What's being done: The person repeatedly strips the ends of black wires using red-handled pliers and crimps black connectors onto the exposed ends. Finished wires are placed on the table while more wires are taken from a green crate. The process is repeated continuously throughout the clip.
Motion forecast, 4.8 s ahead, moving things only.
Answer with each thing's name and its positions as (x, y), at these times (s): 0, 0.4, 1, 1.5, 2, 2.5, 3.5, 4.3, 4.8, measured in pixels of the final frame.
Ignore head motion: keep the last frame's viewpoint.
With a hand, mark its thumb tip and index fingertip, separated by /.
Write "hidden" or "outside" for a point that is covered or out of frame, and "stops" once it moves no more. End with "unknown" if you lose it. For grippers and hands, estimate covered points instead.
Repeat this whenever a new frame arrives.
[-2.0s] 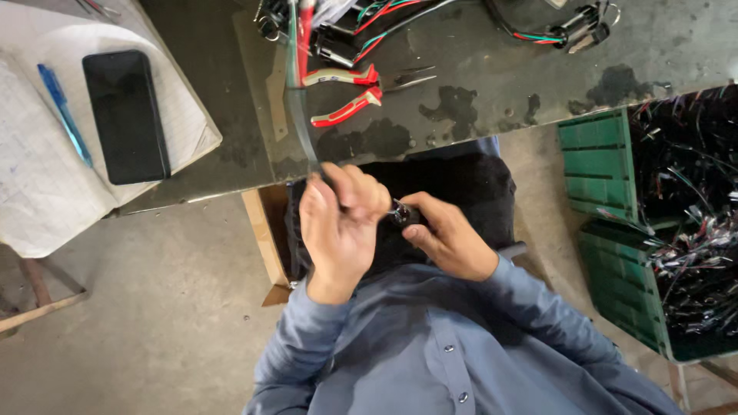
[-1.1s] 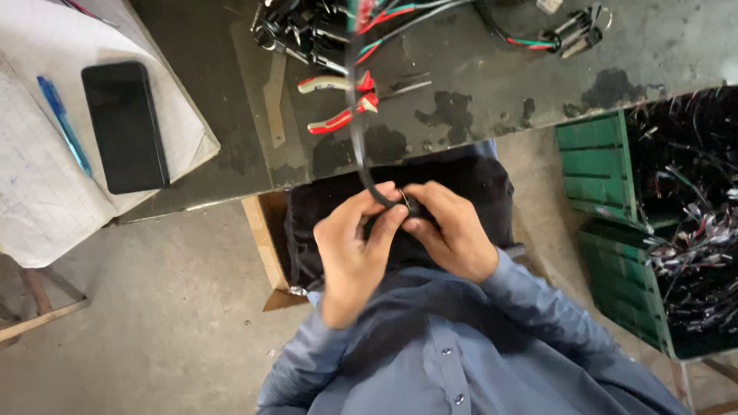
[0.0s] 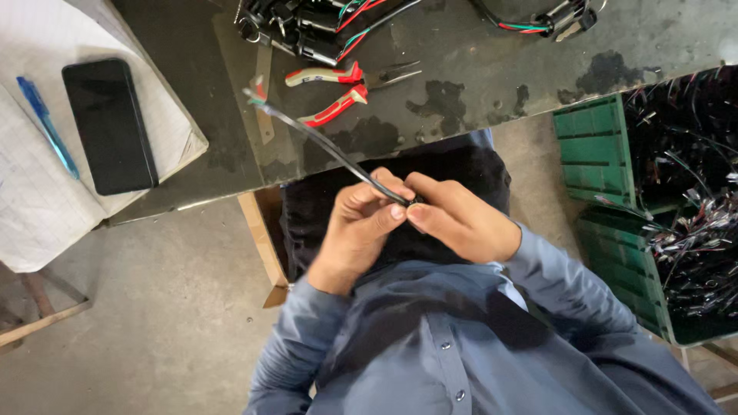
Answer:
red-handled pliers: (352, 85) (352, 85) (378, 221) (393, 208) (390, 206) (404, 197) (414, 204) (420, 195) (372, 144)
black ignition switch with cable: (360, 173) (342, 133) (407, 133) (373, 141) (353, 133) (375, 133) (380, 141) (364, 156) outside
left hand: (407, 210)/(410, 192) (330, 171)/(377, 135) (401, 229)/(393, 221) (407, 218)/(398, 197) (401, 213)/(384, 209) (418, 205)/(407, 179) (418, 213)/(404, 198) (424, 198)/(419, 175) (386, 165)/(360, 135)
right hand: (413, 211)/(415, 213) (402, 216)/(396, 184) (439, 199)/(439, 166) (429, 196)/(422, 154) (421, 188)/(414, 161) (435, 203)/(437, 178) (438, 193)/(442, 172) (443, 219)/(445, 197) (618, 86)/(723, 44)

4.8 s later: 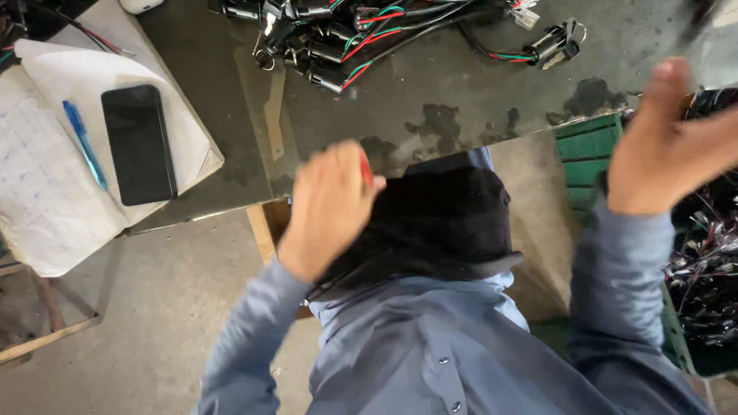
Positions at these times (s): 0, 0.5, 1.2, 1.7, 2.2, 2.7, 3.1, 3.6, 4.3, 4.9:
red-handled pliers: (367, 171) (341, 103) (341, 103) (341, 103) (341, 103) (341, 103) (341, 103) (339, 116) (398, 217) (390, 229)
black ignition switch with cable: hidden hidden (431, 200) (291, 182) (352, 162) (368, 173) (356, 182) (414, 130) (377, 168) (374, 155)
left hand: (383, 190)/(358, 164) outside (427, 224)/(424, 216) (316, 197)/(348, 212) (390, 209)/(382, 188) (406, 225)/(395, 188) (408, 238)/(413, 213) (362, 157)/(330, 118) (411, 237)/(404, 220) (402, 236)/(389, 224)
right hand: (587, 115)/(671, 76) (422, 214)/(436, 181) (471, 152)/(445, 181) (394, 236)/(398, 219) (403, 225)/(403, 196) (409, 230)/(411, 197) (415, 235)/(423, 223) (429, 200)/(429, 171) (424, 225)/(418, 179) (425, 210)/(430, 180)

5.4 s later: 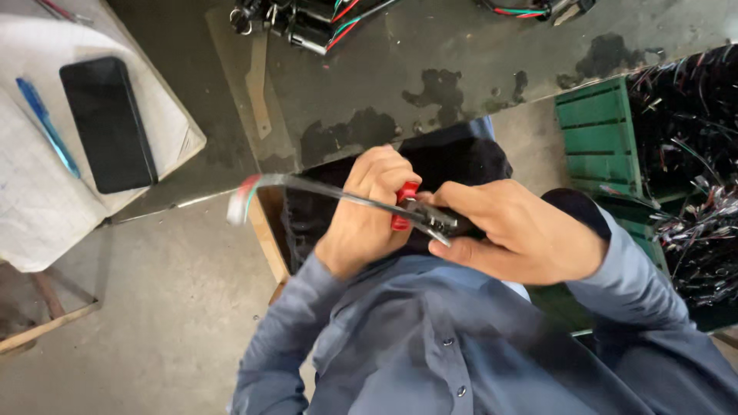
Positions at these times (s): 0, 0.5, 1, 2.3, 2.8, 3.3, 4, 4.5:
red-handled pliers: (407, 206) (383, 204) (355, 68) (340, 60) stops
black ignition switch with cable: (360, 199) (465, 147) hidden hidden hidden hidden hidden hidden
black ignition switch with cable and keys: (514, 13) (514, 13) outside (342, 172) (354, 151) (338, 150) (347, 147) (349, 167)
left hand: (419, 199)/(410, 180) (395, 209)/(378, 197) (367, 88)/(351, 42) (346, 211)/(375, 216) (381, 183)/(366, 150) (383, 192)/(379, 176) (383, 200)/(369, 170) (400, 217)/(407, 194)
right hand: (445, 250)/(458, 221) (451, 170)/(456, 153) (576, 2)/outside (404, 219)/(401, 203) (403, 203)/(399, 177) (399, 208)/(391, 192) (403, 209)/(404, 185) (410, 209)/(411, 206)

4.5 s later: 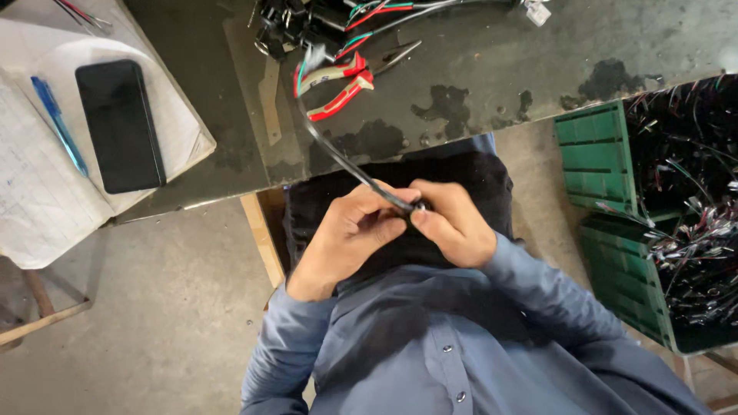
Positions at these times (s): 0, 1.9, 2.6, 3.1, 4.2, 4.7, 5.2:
black ignition switch with cable: hidden hidden hidden (467, 175) (359, 130) (360, 141) (348, 159)
left hand: (405, 223)/(412, 202) outside outside (433, 206)/(440, 203) (391, 174)/(382, 148) (398, 187)/(388, 164) (413, 200)/(418, 173)
right hand: (415, 217)/(415, 213) (420, 220)/(405, 192) (444, 195)/(430, 181) (474, 152)/(453, 163) (416, 196)/(412, 168) (407, 198)/(406, 166) (423, 192)/(428, 175)

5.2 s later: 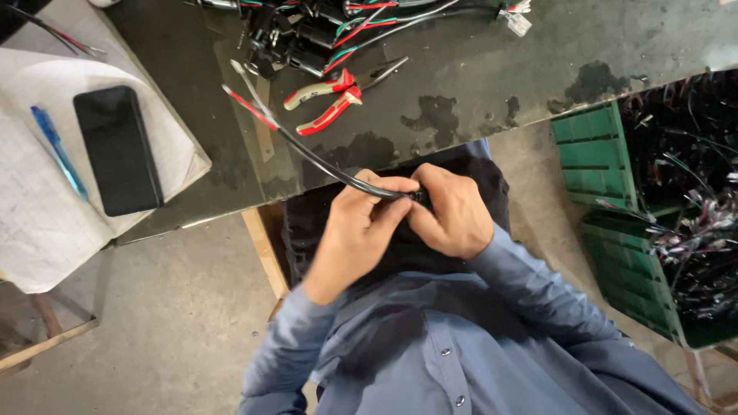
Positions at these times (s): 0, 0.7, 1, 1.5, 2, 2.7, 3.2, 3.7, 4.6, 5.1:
red-handled pliers: (346, 90) (342, 127) (399, 217) (389, 212) (387, 216) (397, 210) (373, 156) (365, 131) (349, 76) (349, 76)
black ignition switch with cable: (337, 173) (403, 104) (384, 138) (360, 144) (354, 147) (349, 203) hidden hidden hidden hidden
left hand: (403, 210)/(406, 184) (355, 129)/(339, 113) (409, 234)/(403, 211) (391, 217)/(377, 208) (402, 227)/(387, 217) (407, 204)/(395, 183) (379, 172)/(359, 147) (384, 9)/(379, 9) (393, 234)/(396, 231) (412, 218)/(410, 226)
right hand: (413, 202)/(417, 185) (430, 168)/(427, 144) (443, 205)/(429, 167) (414, 198)/(410, 173) (413, 194)/(416, 164) (427, 237)/(433, 207) (540, 128)/(563, 107) (449, 161)/(472, 122) (478, 125)/(440, 122) (468, 126)/(437, 134)

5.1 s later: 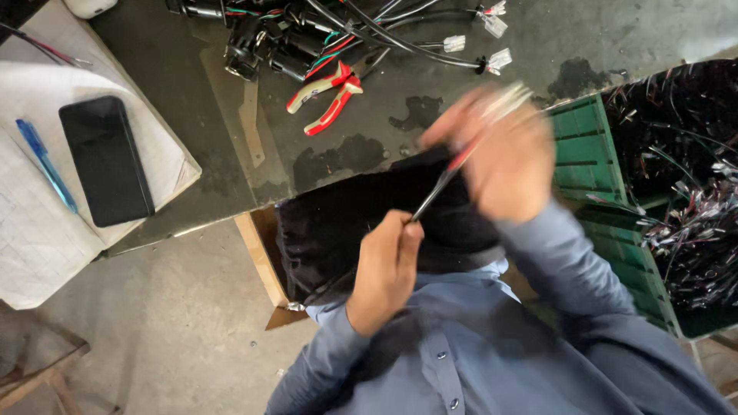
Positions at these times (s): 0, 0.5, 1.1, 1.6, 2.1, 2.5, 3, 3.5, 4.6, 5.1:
red-handled pliers: (344, 81) (344, 81) (344, 81) (344, 81) (344, 81) (351, 79) (402, 213) (390, 222) (393, 218) (362, 141)
black ignition switch with cable: (429, 199) (293, 211) (327, 173) (347, 224) (330, 192) (421, 104) (369, 166) (357, 152) (352, 184) hidden
left hand: (410, 221)/(409, 229) (306, 215)/(344, 226) (374, 208)/(360, 189) (395, 228)/(380, 196) (399, 233)/(401, 220) (375, 125)/(341, 73) (414, 223)/(403, 206) (389, 231)/(379, 220) (405, 226)/(394, 204) (369, 165)/(349, 127)
right hand: (463, 128)/(433, 137) (388, 213)/(396, 188) (394, 220)/(391, 192) (395, 231)/(397, 198) (403, 234)/(405, 232) (432, 187)/(432, 157) (436, 226)/(419, 183) (411, 210)/(406, 189) (422, 229)/(426, 207) (528, 93)/(544, 64)

